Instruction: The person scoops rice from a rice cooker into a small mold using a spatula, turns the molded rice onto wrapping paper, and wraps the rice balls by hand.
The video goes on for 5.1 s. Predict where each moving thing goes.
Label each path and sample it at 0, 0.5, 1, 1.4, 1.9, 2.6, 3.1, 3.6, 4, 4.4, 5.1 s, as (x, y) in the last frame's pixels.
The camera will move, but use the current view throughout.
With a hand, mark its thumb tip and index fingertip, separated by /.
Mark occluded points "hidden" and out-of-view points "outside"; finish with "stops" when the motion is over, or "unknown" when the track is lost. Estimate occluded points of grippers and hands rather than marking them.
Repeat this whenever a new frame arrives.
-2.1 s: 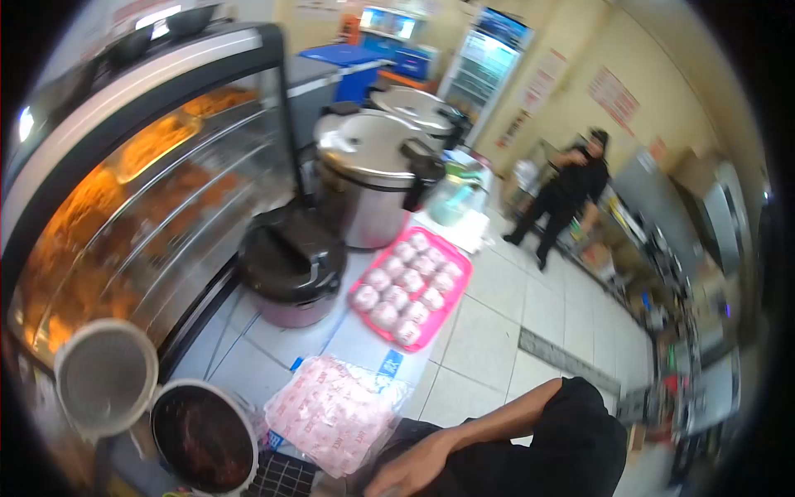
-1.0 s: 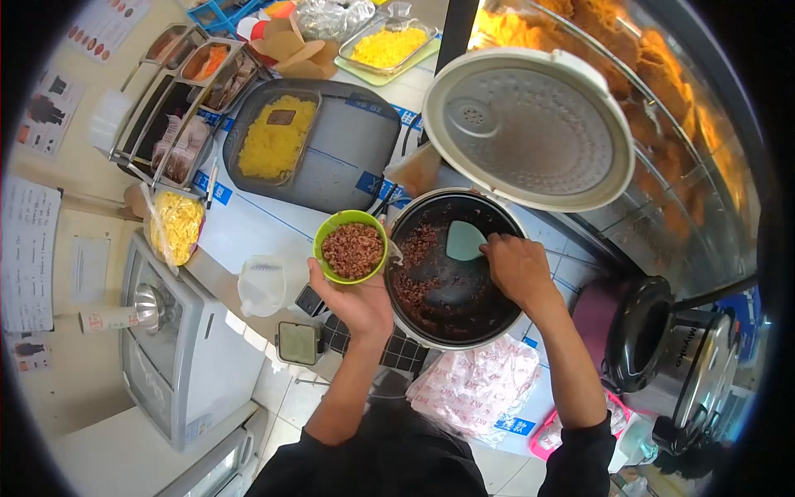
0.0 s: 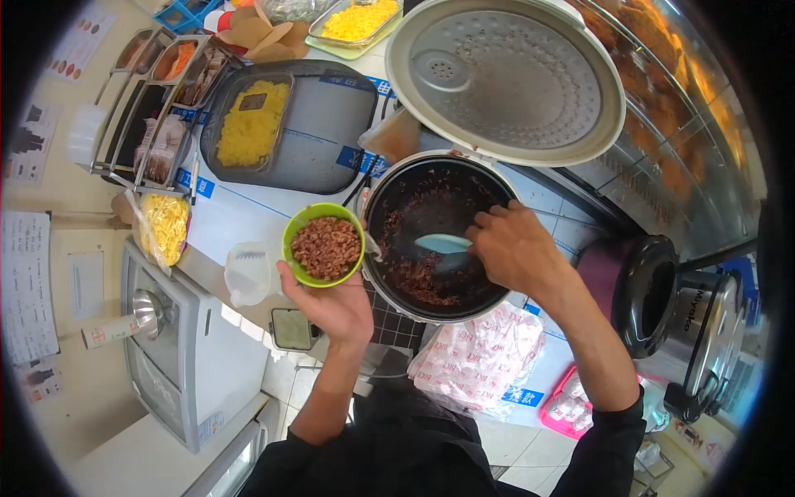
light blue rice spatula: (465, 245) (448, 249) (441, 250) (465, 239) (468, 210) (484, 245) (515, 255) (522, 265) (529, 228) (480, 268) (460, 255)
small green rice mold: (324, 246) (344, 239) (346, 240) (335, 239) (386, 238) (431, 248) (447, 251) (449, 269) (380, 237) (339, 236) (331, 235)
portion of red rice: (327, 247) (344, 241) (346, 242) (336, 241) (386, 241) (411, 249) (438, 251) (441, 271) (378, 239) (339, 235) (331, 234)
left hand: (275, 264)/(304, 219) (300, 263)/(316, 226) (306, 269)/(314, 232) (294, 265)/(315, 224) (328, 258)/(351, 217) (382, 230)/(421, 214) (403, 219)/(446, 213) (411, 232)/(457, 238) (332, 220)/(388, 209) (283, 244)/(326, 200) unknown
right hand: (477, 251)/(480, 245) (456, 249)/(458, 242) (444, 248)/(446, 239) (471, 235)/(473, 230) (479, 224)/(495, 201) (494, 254)/(501, 237) (531, 268)/(548, 261) (531, 283)/(551, 270) (541, 238)/(557, 225) (484, 259)/(494, 262) (462, 247)/(473, 253)

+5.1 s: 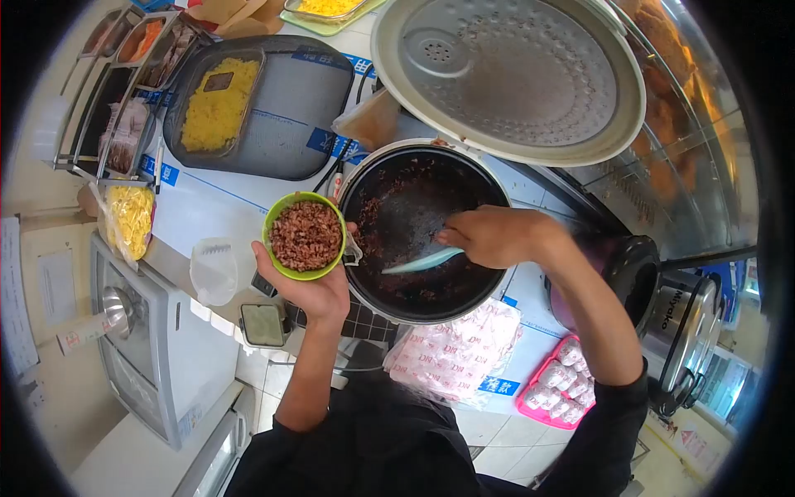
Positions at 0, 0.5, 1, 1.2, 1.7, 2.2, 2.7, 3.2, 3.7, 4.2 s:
light blue rice spatula: (442, 255) (427, 253) (410, 245) (415, 232) (416, 225) (407, 226) (450, 200) (414, 222) (466, 242) (417, 242)
small green rice mold: (301, 236) (295, 235) (286, 241) (289, 243) (286, 251) (307, 252) (306, 252) (310, 253) (303, 247) (318, 246)
portion of red rice: (301, 236) (295, 235) (287, 241) (289, 243) (286, 251) (308, 254) (306, 253) (310, 254) (303, 249) (318, 248)
right hand: (446, 248)/(456, 253) (433, 249)/(447, 252) (424, 244)/(424, 242) (430, 236)/(427, 236) (432, 230)/(430, 231) (426, 236)/(424, 235) (467, 209)/(458, 197) (429, 227)/(410, 221) (472, 247)/(468, 243) (439, 247)/(411, 232)

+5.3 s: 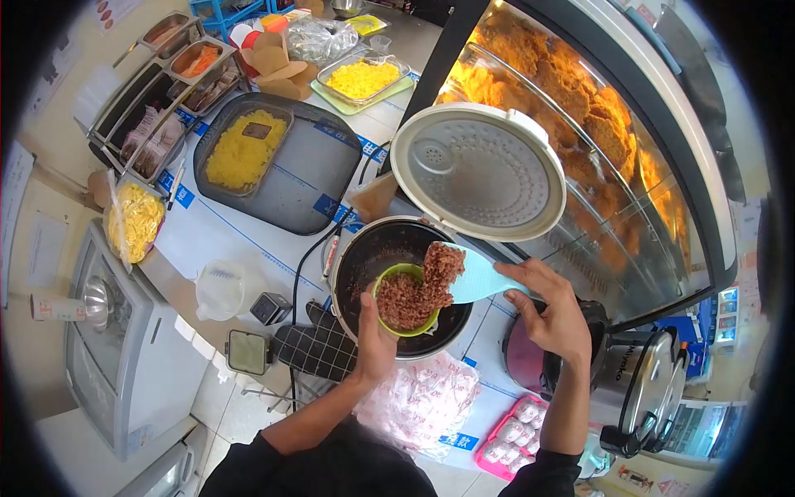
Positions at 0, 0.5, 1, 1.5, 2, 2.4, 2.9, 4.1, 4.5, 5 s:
light blue rice spatula: (494, 280) (470, 297) (506, 302) (476, 321) (466, 323) (471, 334) (468, 338) (430, 297) (423, 297) (430, 261)
small green rice mold: (406, 301) (416, 294) (414, 299) (418, 303) (425, 311) (421, 317) (419, 333) (406, 392) (403, 393) (364, 380)
portion of red rice: (405, 301) (416, 295) (414, 300) (405, 299) (409, 301) (412, 315) (405, 334) (405, 392) (402, 393) (364, 379)
left hand: (356, 294)/(393, 272) (398, 292)/(406, 267) (401, 295)/(405, 274) (385, 293)/(412, 273) (387, 284)/(420, 279) (389, 291)/(418, 288) (395, 305)/(429, 316) (385, 361)/(403, 347) (381, 365)/(403, 349) (332, 355)/(355, 330)
right hand: (508, 301)/(498, 270) (495, 328)/(479, 299) (511, 328)/(515, 297) (489, 342)/(480, 314) (482, 343)/(470, 319) (491, 355)/(477, 333) (485, 356)/(471, 337) (445, 305)/(439, 297) (433, 319)/(433, 315) (435, 289)/(429, 276)

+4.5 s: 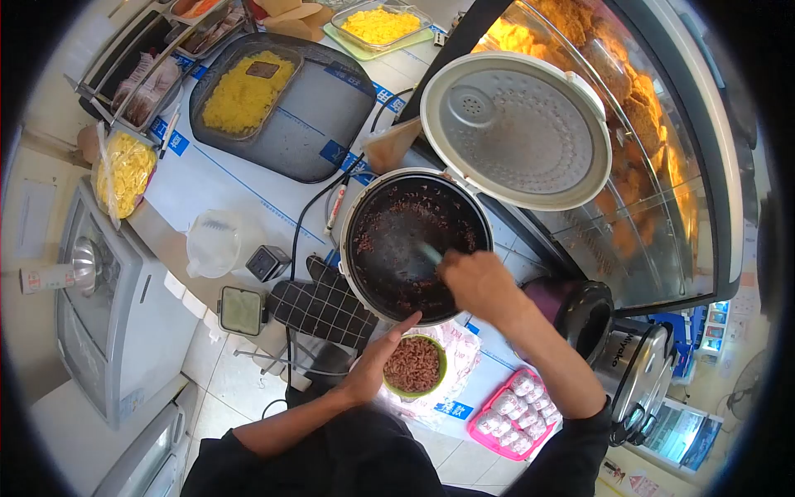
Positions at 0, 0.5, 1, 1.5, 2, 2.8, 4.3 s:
light blue rice spatula: (441, 260) (453, 221) (427, 218) (424, 230) (405, 234) (425, 253) (418, 261)
small green rice mold: (414, 364) (373, 349) (362, 333) (367, 338) (367, 338) (367, 337) (348, 327)
portion of red rice: (412, 364) (373, 347) (362, 332) (367, 338) (367, 337) (367, 335) (348, 326)
left hand: (393, 333)/(415, 315) (340, 320)/(365, 292) (325, 307)/(357, 285) (327, 310)/(357, 286) (330, 312)/(359, 288) (326, 310)/(357, 287) (305, 300)/(343, 280)
right hand: (449, 284)/(450, 280) (455, 252)/(450, 237) (421, 246)/(424, 244) (427, 257)/(426, 253) (416, 265)/(413, 259) (439, 280)/(435, 275) (431, 264)/(426, 256)

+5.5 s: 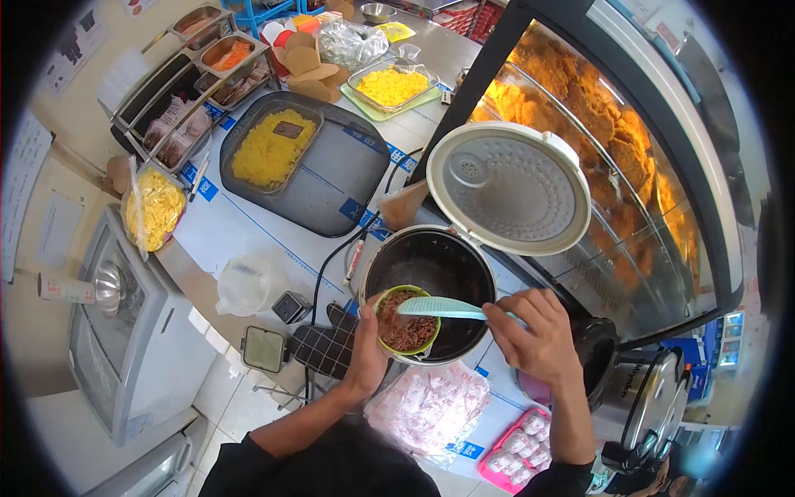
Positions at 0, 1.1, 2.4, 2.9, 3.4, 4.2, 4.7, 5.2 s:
light blue rice spatula: (472, 312) (491, 343) (491, 395) (498, 395) (499, 393) (449, 303) (429, 292) (429, 292)
small green rice mold: (406, 321) (441, 322) (440, 402) (449, 398) (443, 421) (392, 433) (358, 425) (406, 456)
portion of red rice: (405, 323) (430, 316) hidden (432, 368) (418, 384) (398, 406) (375, 408) (407, 443)
left hand: (360, 306)/(398, 290) (412, 290)/(440, 297) (450, 350)/(467, 382) (427, 358)/(460, 360) (412, 407)/(430, 364) (364, 414)/(386, 399) (338, 399)/(369, 398) (397, 443)/(406, 429)
right hand: (496, 325)/(490, 308) (509, 366)/(504, 341) (517, 424)/(502, 408) (527, 436)/(518, 415) (513, 446)/(510, 424) (457, 332)/(460, 314) (467, 367)/(464, 349) (429, 452)/(417, 439)

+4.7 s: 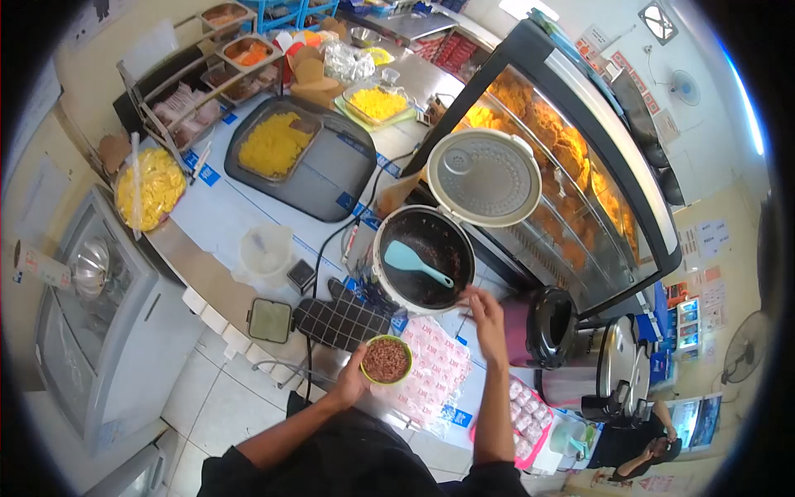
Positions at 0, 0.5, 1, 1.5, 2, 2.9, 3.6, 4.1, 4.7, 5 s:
small green rice mold: (386, 360) (416, 407) (434, 371) (473, 388) (488, 399) stops
portion of red rice: (386, 360) (408, 406) (418, 389) (426, 373) stops
left hand: (362, 344)/(387, 343) (410, 392)/(413, 381) (379, 412)/(387, 394) (369, 407)/(386, 395) (386, 405)/(396, 408) (395, 402)/(400, 402) (400, 397)/(402, 393) (401, 400)/(404, 393) (404, 402)/(409, 389) (415, 398)/(413, 392)
right hand: (468, 299)/(461, 290) (433, 407)/(422, 393) (418, 374)/(442, 370) (457, 385)/(481, 388) (464, 397)/(485, 397) (421, 419)/(423, 416) (426, 421)/(429, 416) (429, 415)/(432, 411) (432, 416)/(438, 410) (436, 417)/(442, 412)

